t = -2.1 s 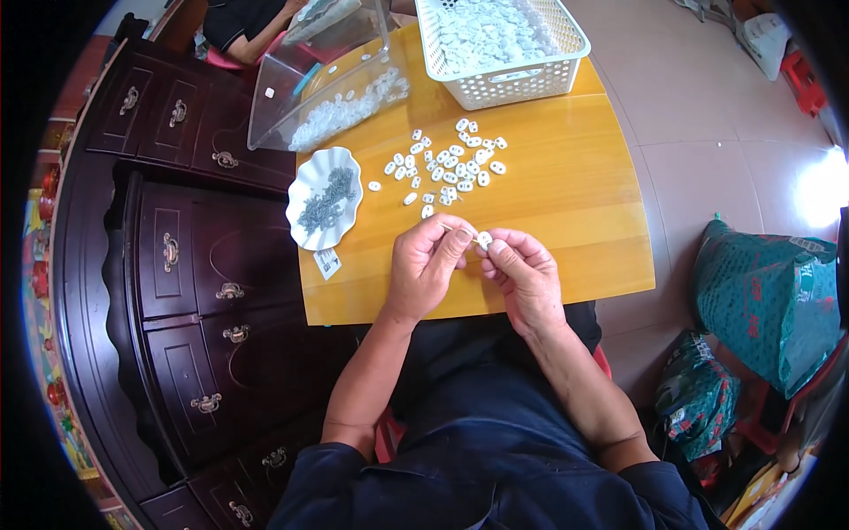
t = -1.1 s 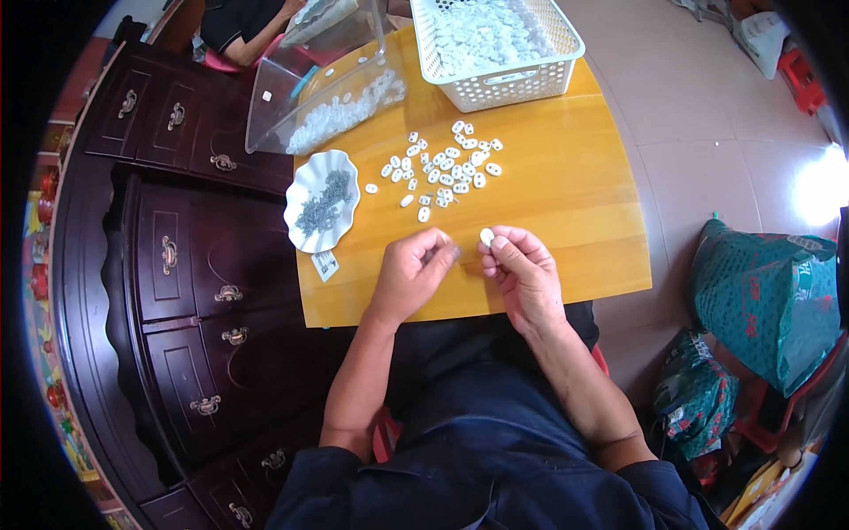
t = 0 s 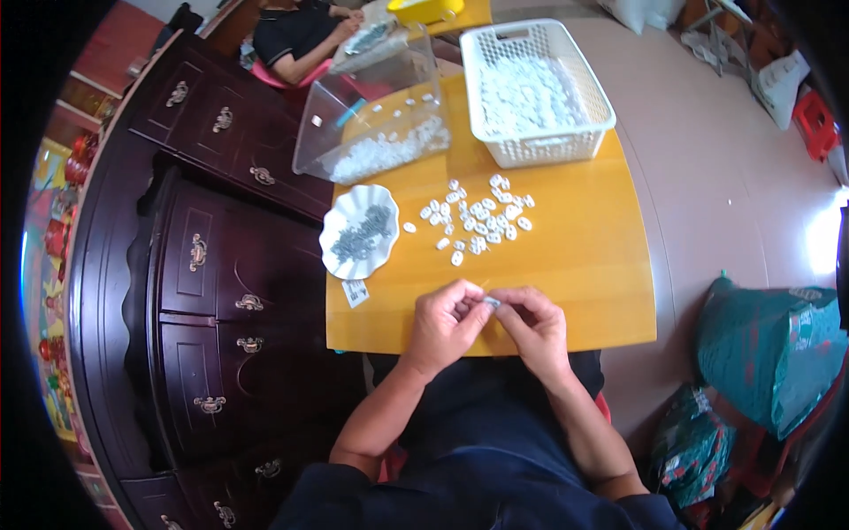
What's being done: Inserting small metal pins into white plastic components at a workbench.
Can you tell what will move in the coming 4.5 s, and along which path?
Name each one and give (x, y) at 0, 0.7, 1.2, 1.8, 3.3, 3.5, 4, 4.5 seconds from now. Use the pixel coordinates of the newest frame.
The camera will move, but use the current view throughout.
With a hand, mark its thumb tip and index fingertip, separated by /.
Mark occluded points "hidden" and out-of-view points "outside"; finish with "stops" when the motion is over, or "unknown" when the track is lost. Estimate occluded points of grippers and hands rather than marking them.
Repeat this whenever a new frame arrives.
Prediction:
white oval plastic cap: (490, 302) (494, 300) (492, 305) (459, 286) (454, 276) stops
left hand: (489, 303)/(484, 301) (493, 304)/(489, 304) (489, 307)/(492, 308) (458, 285)/(452, 288) (470, 308)/(466, 308) (476, 309)/(473, 310) (484, 313)/(480, 312) (493, 308)/(490, 307)
right hand: (499, 307)/(495, 296) (503, 304)/(501, 296) (501, 309)/(504, 300) (505, 305)/(507, 301) (522, 297)/(523, 290) (521, 301)/(524, 296) (516, 307)/(516, 303) (514, 313)/(519, 302)

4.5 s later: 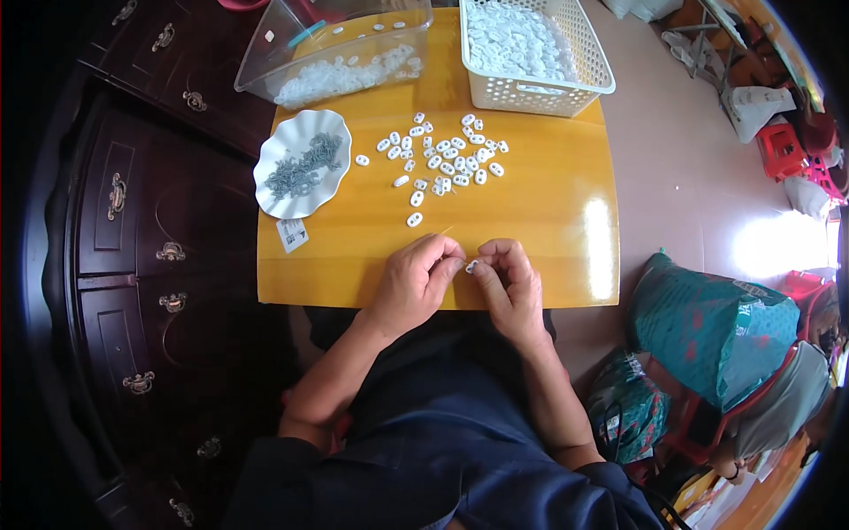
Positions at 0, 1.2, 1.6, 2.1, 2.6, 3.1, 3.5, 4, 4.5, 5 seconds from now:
white oval plastic cap: (414, 219) (414, 219) (414, 219) (415, 220) (436, 236) (458, 260) stops
left hand: (459, 259)/(456, 258) (461, 263)/(458, 262) (442, 255)/(440, 242) (415, 221)/(409, 214) (433, 245)/(439, 229) (452, 268)/(466, 249) stops

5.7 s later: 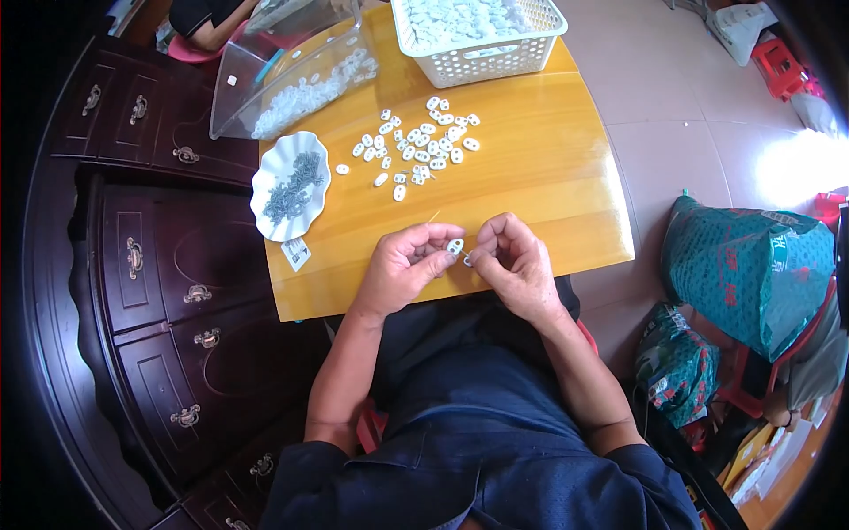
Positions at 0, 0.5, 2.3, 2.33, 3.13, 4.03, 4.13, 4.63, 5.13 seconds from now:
white oval plastic cap: (455, 246) (455, 245) (469, 248) (470, 250) (471, 248) (404, 130) (404, 53) hidden hidden
white oval plastic cap: (399, 192) (399, 192) (399, 192) (399, 192) (399, 192) (399, 192) (399, 192) (400, 193) (415, 199)
left hand: (451, 254)/(460, 232) (452, 254)/(462, 232) (477, 261)/(475, 231) (477, 262)/(476, 231) (475, 253)/(475, 237) (406, 135)/(418, 126) (400, 71)/(405, 43) (395, 197)/(393, 194) (394, 193)/(391, 191)
right hand: (475, 254)/(481, 244) (475, 251)/(482, 243) (485, 234)/(489, 233) stops

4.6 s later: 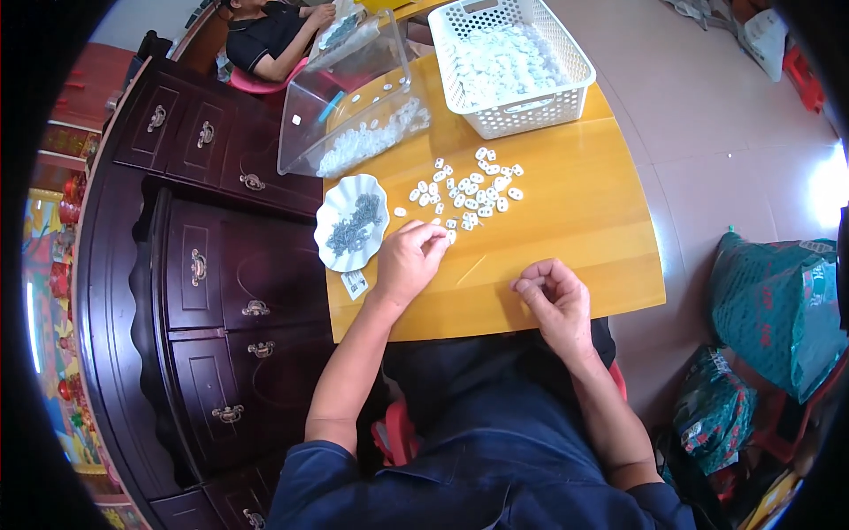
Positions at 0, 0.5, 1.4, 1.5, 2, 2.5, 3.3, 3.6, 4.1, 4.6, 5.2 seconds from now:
small white plastic insert: (451, 223) (451, 223) (452, 223) (453, 224) hidden hidden (513, 285) stops
left hand: (446, 240)/(444, 237) (446, 236)/(443, 233) (446, 232)/(448, 222) (448, 230)/(450, 222) (454, 246)/(458, 242) (502, 293)/(509, 287) (488, 280)/(492, 274) (499, 281)/(501, 279) (500, 284)/(501, 284) stops

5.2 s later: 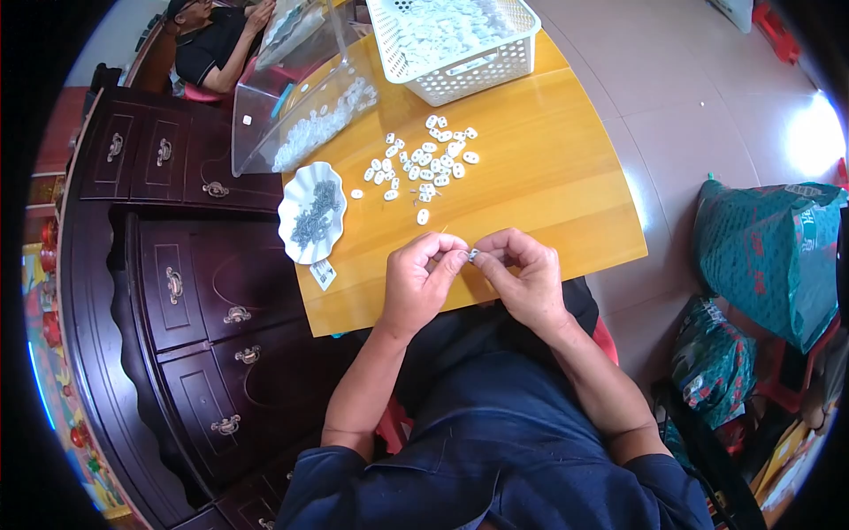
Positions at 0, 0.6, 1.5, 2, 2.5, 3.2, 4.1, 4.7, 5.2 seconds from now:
white oval plastic cap: (390, 195) (390, 195) (394, 203) (441, 253) (456, 253) (465, 256) (473, 251) stops
left hand: (461, 252)/(461, 254) (449, 240)/(454, 231) (397, 206)/(389, 206) (443, 261)/(444, 243) (456, 263)/(458, 242) (462, 264)/(468, 242) (483, 263)/(479, 231) stops

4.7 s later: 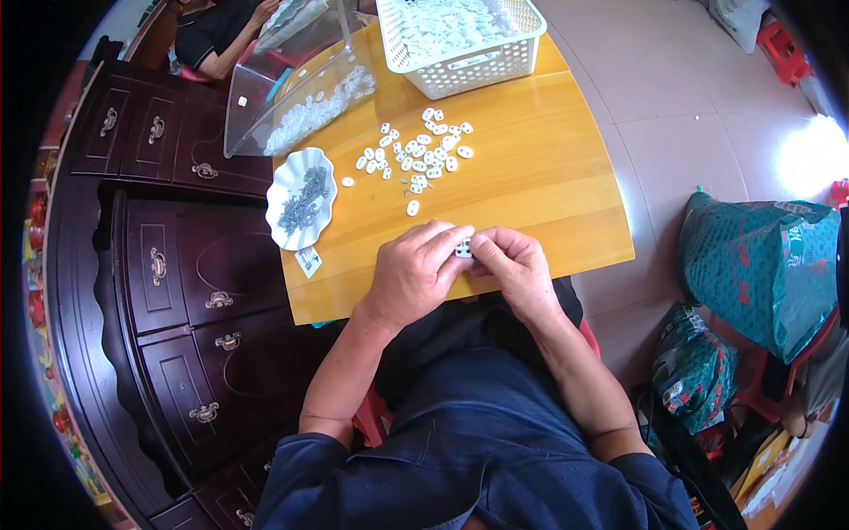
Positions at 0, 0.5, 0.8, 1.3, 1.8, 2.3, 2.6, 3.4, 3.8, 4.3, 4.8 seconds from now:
white oval plastic cap: (463, 248) (465, 245) (466, 246) (466, 244) (470, 236) (462, 222) hidden hidden hidden hidden hidden
left hand: (463, 259)/(469, 231) (466, 256)/(471, 228) (469, 256)/(472, 230) (470, 251)/(473, 232) (473, 247)/(475, 230) (464, 223)/(463, 212) (395, 64)/(396, 38) (402, 184)/(401, 181) (409, 196)/(405, 196) (457, 260)/(453, 256) (441, 265)/(433, 265)
right hand: (476, 238)/(466, 250) (477, 237)/(465, 249) (479, 239)/(468, 247) (479, 236)/(468, 245) (483, 234)/(469, 241) (482, 232)/(469, 240) (473, 237)/(463, 243) (473, 239)/(462, 244) (475, 238)/(464, 244) (473, 249)/(469, 260) (463, 263)/(462, 261)

